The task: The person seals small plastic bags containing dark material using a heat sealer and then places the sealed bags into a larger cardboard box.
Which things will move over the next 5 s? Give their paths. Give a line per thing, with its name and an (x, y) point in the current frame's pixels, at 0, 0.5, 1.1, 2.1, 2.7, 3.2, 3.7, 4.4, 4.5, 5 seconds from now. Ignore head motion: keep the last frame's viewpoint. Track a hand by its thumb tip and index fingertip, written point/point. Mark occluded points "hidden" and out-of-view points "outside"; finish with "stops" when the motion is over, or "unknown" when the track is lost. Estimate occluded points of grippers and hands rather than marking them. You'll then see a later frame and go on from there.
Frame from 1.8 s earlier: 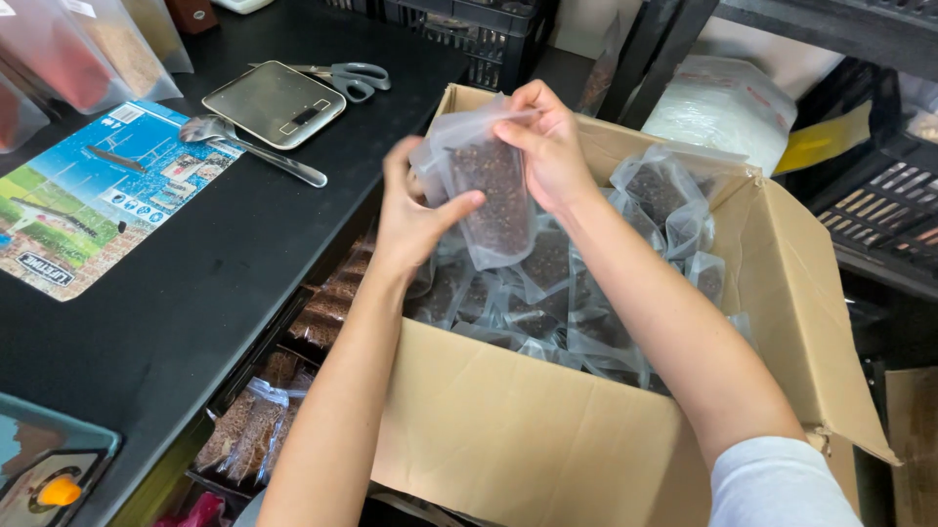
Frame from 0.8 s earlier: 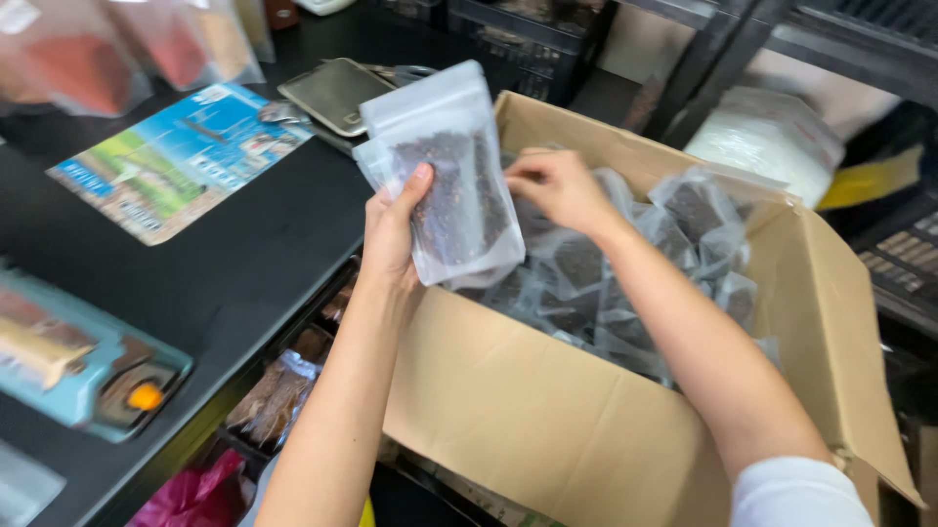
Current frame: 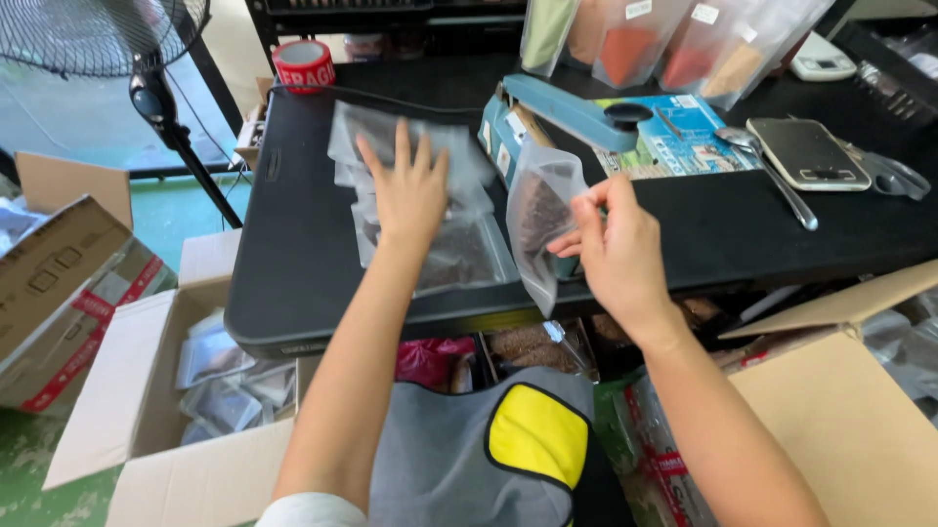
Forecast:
frosted pouches of dark material: (410, 149) (440, 114) stops
frosted pouch of dark material: (542, 220) (474, 223) (425, 207) hidden hidden hidden hidden hidden hidden hidden
frosted pouches of dark material: hidden hidden hidden hidden (922, 350) (921, 354) (872, 338) outside outside outside
left hand: (438, 166)/(442, 152) (461, 224)/(432, 177) (415, 237)/(399, 218) (884, 358)/(887, 334) (908, 401)/(892, 359) (913, 355)/(897, 302) (891, 382)/(886, 334) outside outside outside
right hand: (587, 197)/(583, 211) (493, 241)/(497, 227) (482, 165)/(504, 186) outside outside (910, 304)/(891, 285) (893, 323)/(926, 355) outside outside outside

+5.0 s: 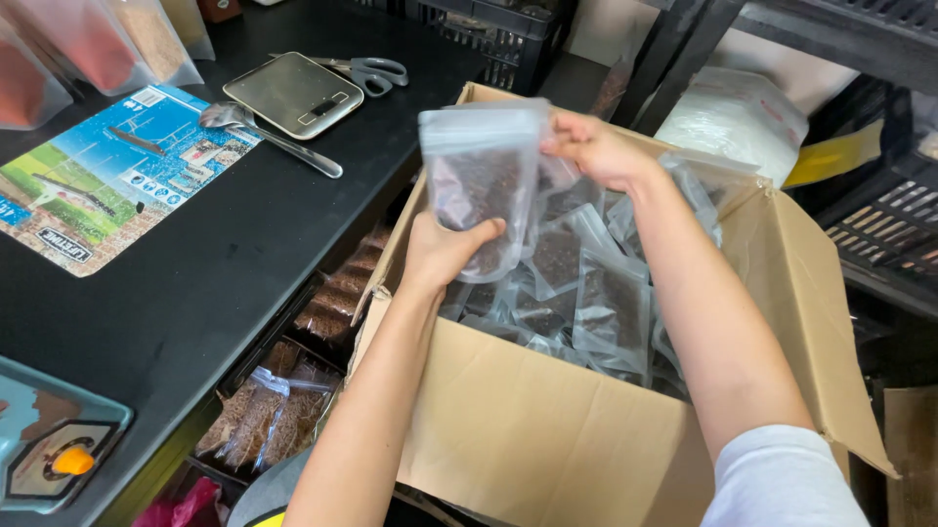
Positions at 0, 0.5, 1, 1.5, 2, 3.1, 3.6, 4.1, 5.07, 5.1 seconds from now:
blue heat sealer: (56, 436) (56, 436) (56, 436) (56, 436) (56, 436) (56, 436) (56, 436) (56, 436) outside outside
frosted pouches of dark material: (481, 187) (494, 207) (467, 222) (546, 296) (499, 284) outside stops
frosted pouch of dark material: hidden hidden (551, 283) (548, 292) (545, 301) outside outside outside outside outside
left hand: (512, 228)/(475, 207) (527, 254)/(491, 225) (461, 290)/(436, 250) (504, 333)/(496, 285) (449, 339)/(454, 271) outside outside outside outside outside
right hand: (536, 148)/(532, 141) (551, 239)/(550, 238) (566, 205)/(563, 209) (543, 239)/(524, 233) (561, 270)/(596, 265) outside outside outside outside outside

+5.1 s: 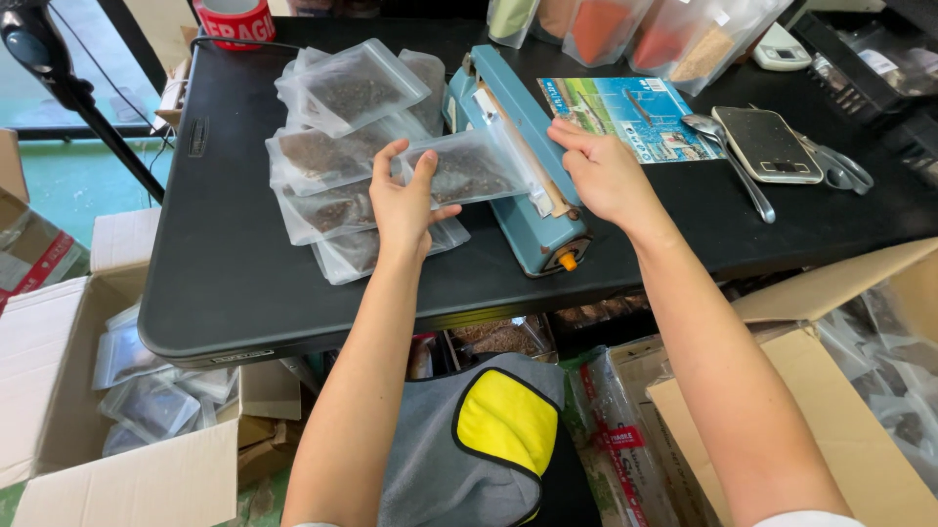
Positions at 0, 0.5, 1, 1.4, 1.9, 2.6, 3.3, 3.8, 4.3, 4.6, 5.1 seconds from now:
frosted pouch of dark material: (466, 167) (464, 168) (465, 167) (466, 167) (471, 167) (467, 191) (457, 259) stops
frosted pouch of dark material: (327, 152) (327, 152) (327, 152) (327, 152) (327, 152) (327, 152) (313, 157) (473, 165) (466, 162) stops
left hand: (426, 153)/(405, 144) (429, 155)/(407, 147) (428, 155)/(406, 147) (430, 156)/(407, 146) (433, 154)/(410, 146) (422, 177)/(396, 172) (242, 144)/(235, 170) (412, 159)/(399, 192) (410, 160)/(404, 184) stops
right hand: (576, 159)/(546, 129) (574, 161)/(546, 131) (576, 162)/(547, 133) (576, 168)/(543, 142) (582, 162)/(563, 186) (591, 135)/(571, 158) (593, 113)/(571, 144) (588, 116)/(567, 142) (578, 149)/(558, 168) stops

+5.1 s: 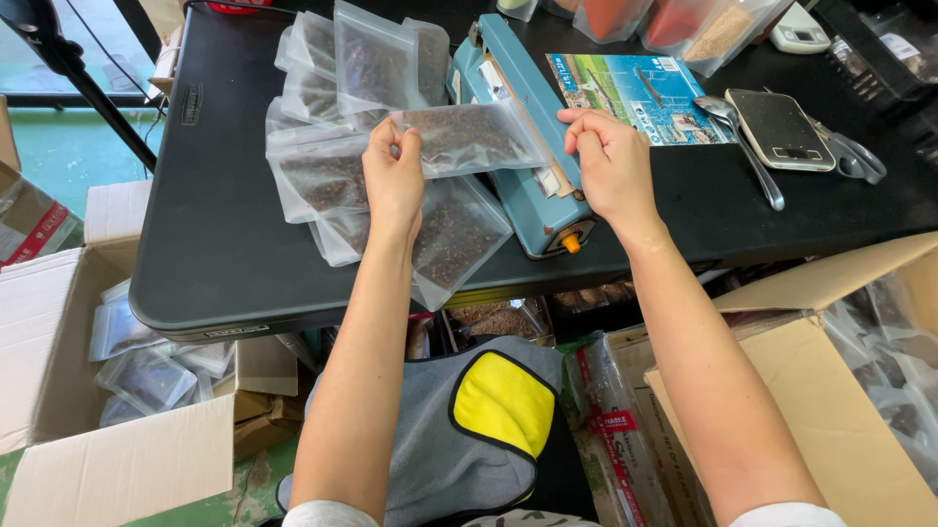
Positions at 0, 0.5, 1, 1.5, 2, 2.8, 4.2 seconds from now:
blue heat sealer: (523, 136) (515, 137) (524, 140) (535, 140) (543, 144) (539, 143) (529, 142)
frosted pouches of dark material: (377, 63) (377, 63) (377, 63) (377, 63) (387, 66) (483, 120) (476, 131)
frosted pouch of dark material: (469, 139) (462, 138) (476, 140) (481, 142) (439, 177) stops
left hand: (409, 134)/(404, 157) (405, 133)/(400, 159) (409, 126)/(412, 158) (409, 140)/(411, 163) (343, 93)/(338, 99) (399, 70)/(402, 86) (399, 84)/(402, 94)
right hand: (589, 134)/(567, 155) (582, 143)/(565, 163) (587, 144)/(567, 166) (590, 138)/(576, 161) (605, 89)/(589, 122) (599, 96)/(632, 125) (585, 130)/(596, 169)

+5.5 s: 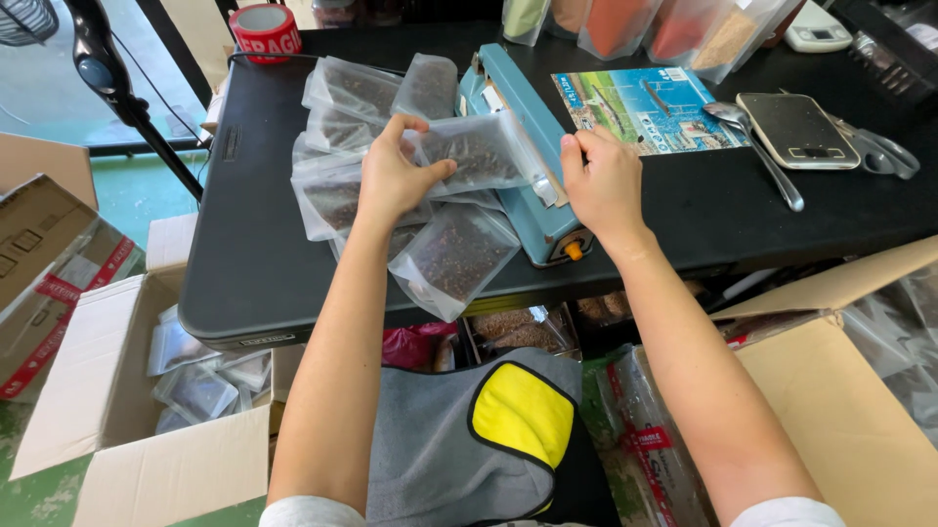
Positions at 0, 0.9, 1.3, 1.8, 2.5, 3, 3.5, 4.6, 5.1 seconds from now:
blue heat sealer: (528, 155) (510, 162) (510, 162) (510, 162) (523, 154) (517, 152) stops
frosted pouch of dark material: (328, 198) (328, 198) (328, 198) (328, 198) (441, 160) stops
frosted pouches of dark material: (469, 154) outside (78, 355) hidden hidden hidden hidden hidden hidden
frosted pouch of dark material: (454, 256) (274, 355) (134, 400) hidden hidden hidden hidden hidden hidden
left hand: (454, 170)/(428, 133) outside (118, 377)/(40, 360) (310, 184)/(302, 235) (405, 147)/(399, 180) (407, 152)/(402, 182) (406, 151)/(400, 181) (407, 149)/(398, 180) (406, 145)/(409, 170)
right hand: (566, 139)/(577, 168) (276, 405)/(254, 362) (154, 418)/(126, 373) (357, 189)/(343, 171) (565, 99)/(541, 93) (570, 139)/(540, 123) (571, 146)/(540, 128) (569, 144)/(541, 126) (561, 145)/(562, 172)

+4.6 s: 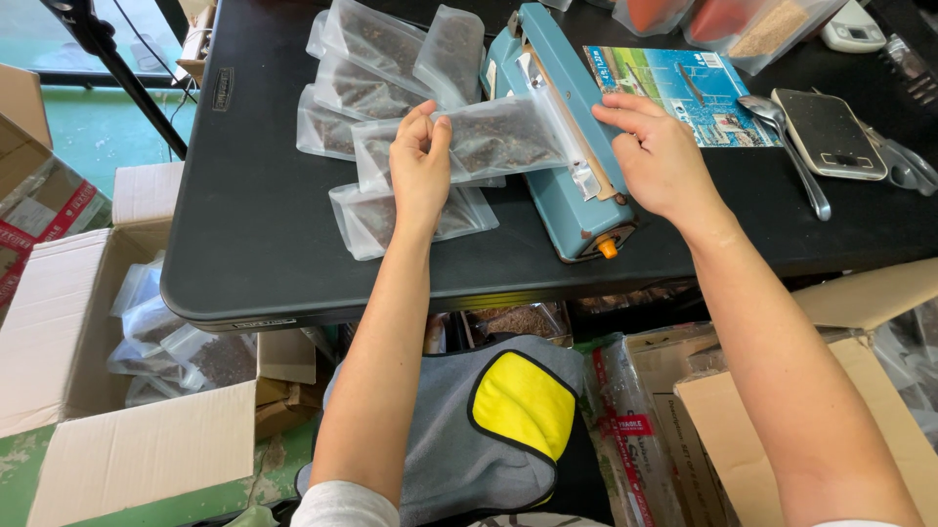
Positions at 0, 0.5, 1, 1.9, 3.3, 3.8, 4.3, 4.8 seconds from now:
frosted pouch of dark material: (475, 142) (473, 139) (474, 138) (441, 101) stops
frosted pouch of dark material: hidden hidden hidden (425, 154) (504, 142) stops
left hand: (442, 122)/(430, 157) (437, 116)/(437, 144) (438, 120)/(439, 148) (373, 131)/(348, 142) (438, 126)/(438, 149) stops
right hand: (629, 135)/(596, 110) (614, 134)/(609, 164) (618, 137)/(611, 165) (630, 99)/(619, 121) (620, 130)/(608, 154) (622, 134)/(610, 157) stops

